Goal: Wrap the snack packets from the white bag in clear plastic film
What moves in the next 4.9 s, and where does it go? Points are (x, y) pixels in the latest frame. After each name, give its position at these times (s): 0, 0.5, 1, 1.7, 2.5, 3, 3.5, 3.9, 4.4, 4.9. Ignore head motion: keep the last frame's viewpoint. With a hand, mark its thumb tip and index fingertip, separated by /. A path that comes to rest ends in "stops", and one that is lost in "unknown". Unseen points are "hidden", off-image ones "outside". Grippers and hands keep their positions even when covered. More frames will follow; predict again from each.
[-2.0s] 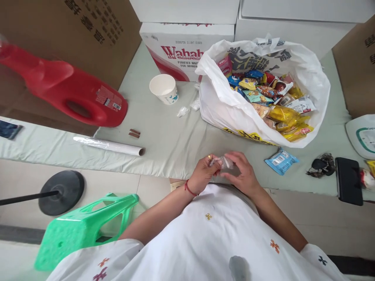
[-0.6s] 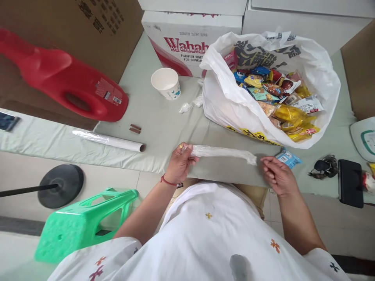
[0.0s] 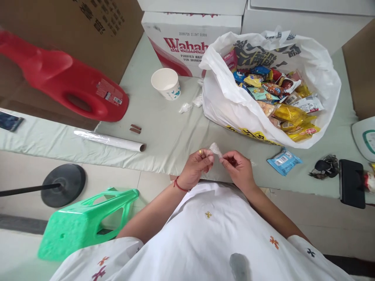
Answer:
clear plastic film sheet: (215, 151) (229, 160) (220, 155) (223, 157) (227, 160) (222, 147) (232, 147) (236, 146) (229, 144) (226, 143)
left hand: (216, 155)/(213, 158) (217, 153)/(213, 158) (222, 157)/(219, 160) (226, 156)/(219, 164) (214, 157)/(205, 160) (222, 147)/(220, 154) (231, 144)/(233, 149) (224, 145)/(226, 151) (219, 143)/(222, 150) (217, 136)/(216, 146)
right hand: (221, 159)/(222, 161) (231, 158)/(232, 161) (230, 162)/(229, 162) (227, 153)/(226, 157) (233, 156)/(234, 160) (226, 156)/(225, 159) (236, 155)/(234, 159) (265, 141)/(263, 147) (234, 150)/(233, 155) (241, 145)/(238, 151)

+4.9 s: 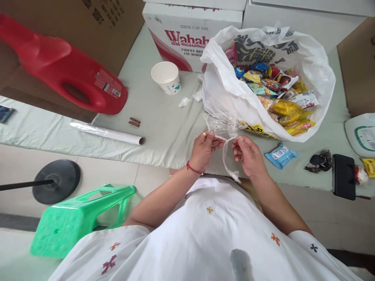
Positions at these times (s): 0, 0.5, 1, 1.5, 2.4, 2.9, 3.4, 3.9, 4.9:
clear plastic film sheet: (224, 134) (225, 141) (223, 141) (229, 137) (225, 145) (240, 144) (246, 143) (241, 149) (246, 162)
left hand: (217, 127)/(215, 138) (216, 130)/(214, 139) (228, 139)/(222, 149) (225, 140)/(216, 147) (228, 142)/(220, 152) (223, 140)/(219, 150) (228, 149)/(219, 160) (227, 151)/(219, 155) (231, 153)/(227, 147)
right hand: (240, 136)/(236, 143) (232, 142)/(235, 148) (226, 145)/(229, 153) (235, 138)/(241, 147) (229, 144)/(227, 149) (235, 142)/(233, 148) (247, 139)/(244, 146) (242, 140)/(241, 147) (230, 162)/(232, 167)

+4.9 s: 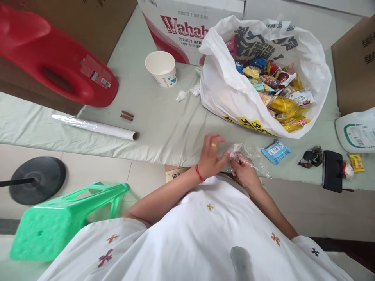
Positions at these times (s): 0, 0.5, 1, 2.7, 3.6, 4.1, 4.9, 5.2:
clear plastic film sheet: (245, 158) (247, 161) (256, 165) (227, 151) (217, 148) (212, 146) (216, 143) (215, 143)
left hand: (231, 149)/(226, 143) (230, 140)/(233, 145) (259, 174)/(252, 172) unknown
right hand: (229, 158)/(231, 163) (233, 165)/(231, 167) (232, 168)/(230, 168) (243, 150)/(245, 157) (224, 150)/(227, 153) (217, 152)/(219, 152) (224, 154)/(227, 162) (228, 152)/(230, 160)

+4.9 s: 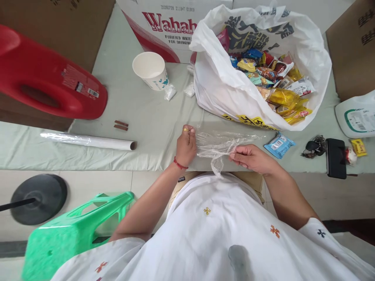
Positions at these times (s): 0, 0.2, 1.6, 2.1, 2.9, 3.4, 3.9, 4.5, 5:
clear plastic film sheet: (218, 145) (217, 145) (215, 148) (209, 148) (210, 147) (214, 146) (219, 154) (224, 149) (215, 148)
left hand: (194, 127)/(194, 134) (191, 128)/(192, 132) (189, 154)/(182, 163) (174, 147)/(172, 155) (217, 153)/(217, 145) (208, 147)/(205, 132) (208, 155)/(206, 139) (209, 151)/(205, 137) (205, 142)/(206, 129)
right hand: (228, 156)/(231, 163) (232, 153)/(234, 161) (243, 149)/(246, 152) (236, 164)/(237, 166) (234, 154)/(238, 155) (233, 163)/(233, 157) (259, 166)/(261, 171) (256, 130)/(257, 134) (284, 87)/(285, 75)

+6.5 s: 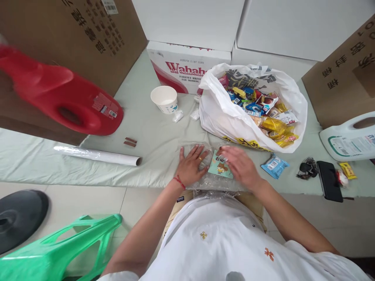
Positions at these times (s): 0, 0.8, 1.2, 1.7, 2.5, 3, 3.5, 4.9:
green and brown snack packet: (220, 165) (219, 168) (212, 167) (217, 167) (213, 162) (231, 163) (216, 163) (223, 160)
light blue snack packet: (253, 114) (253, 114) (253, 114) (253, 114) (253, 114) (253, 114) (253, 114) (278, 104)
left hand: (208, 166)/(208, 152) (203, 158)/(206, 148) (203, 159)/(207, 149) (204, 158)/(207, 148) (204, 158)/(206, 147) (204, 158)/(206, 147) (195, 154)/(196, 144) (219, 171)/(225, 161)
right hand: (227, 164)/(219, 152) (230, 170)/(217, 168) (211, 184)/(209, 163) (216, 175)/(218, 161) (211, 173)/(213, 153) (230, 174)/(222, 155) (220, 174)/(211, 157) (285, 98)/(280, 99)

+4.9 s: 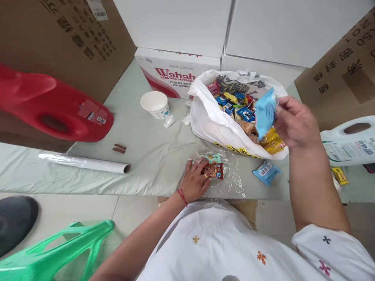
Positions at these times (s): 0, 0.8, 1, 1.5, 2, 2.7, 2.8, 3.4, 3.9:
clear plastic film sheet: (219, 173) (219, 173) (219, 173) (219, 173) (213, 182) (208, 184) (208, 183) (207, 181) (197, 174)
green and brown snack packet: (213, 167) (207, 177) (209, 179) (209, 182) (208, 179) (201, 188) (201, 187) (192, 190) (192, 190)
light blue snack packet: (265, 112) (208, 162) (210, 168) (209, 169) (206, 164) (205, 169) (205, 169) (200, 176) (199, 172)
left hand: (209, 179)/(215, 168) (212, 179)/(203, 157) (213, 182)/(212, 165) (214, 189)/(215, 172) (203, 183)/(208, 181) (196, 187)/(199, 177) (197, 179)/(193, 171) (183, 167)/(186, 169) (167, 170)/(170, 169)
right hand: (269, 107)/(265, 108) (209, 154)/(208, 158) (207, 158)/(207, 163) (207, 158)/(208, 163) (210, 157)/(211, 163) (208, 161)/(207, 165) (208, 161)/(207, 165) (204, 167)/(203, 172) (203, 164)/(201, 167)

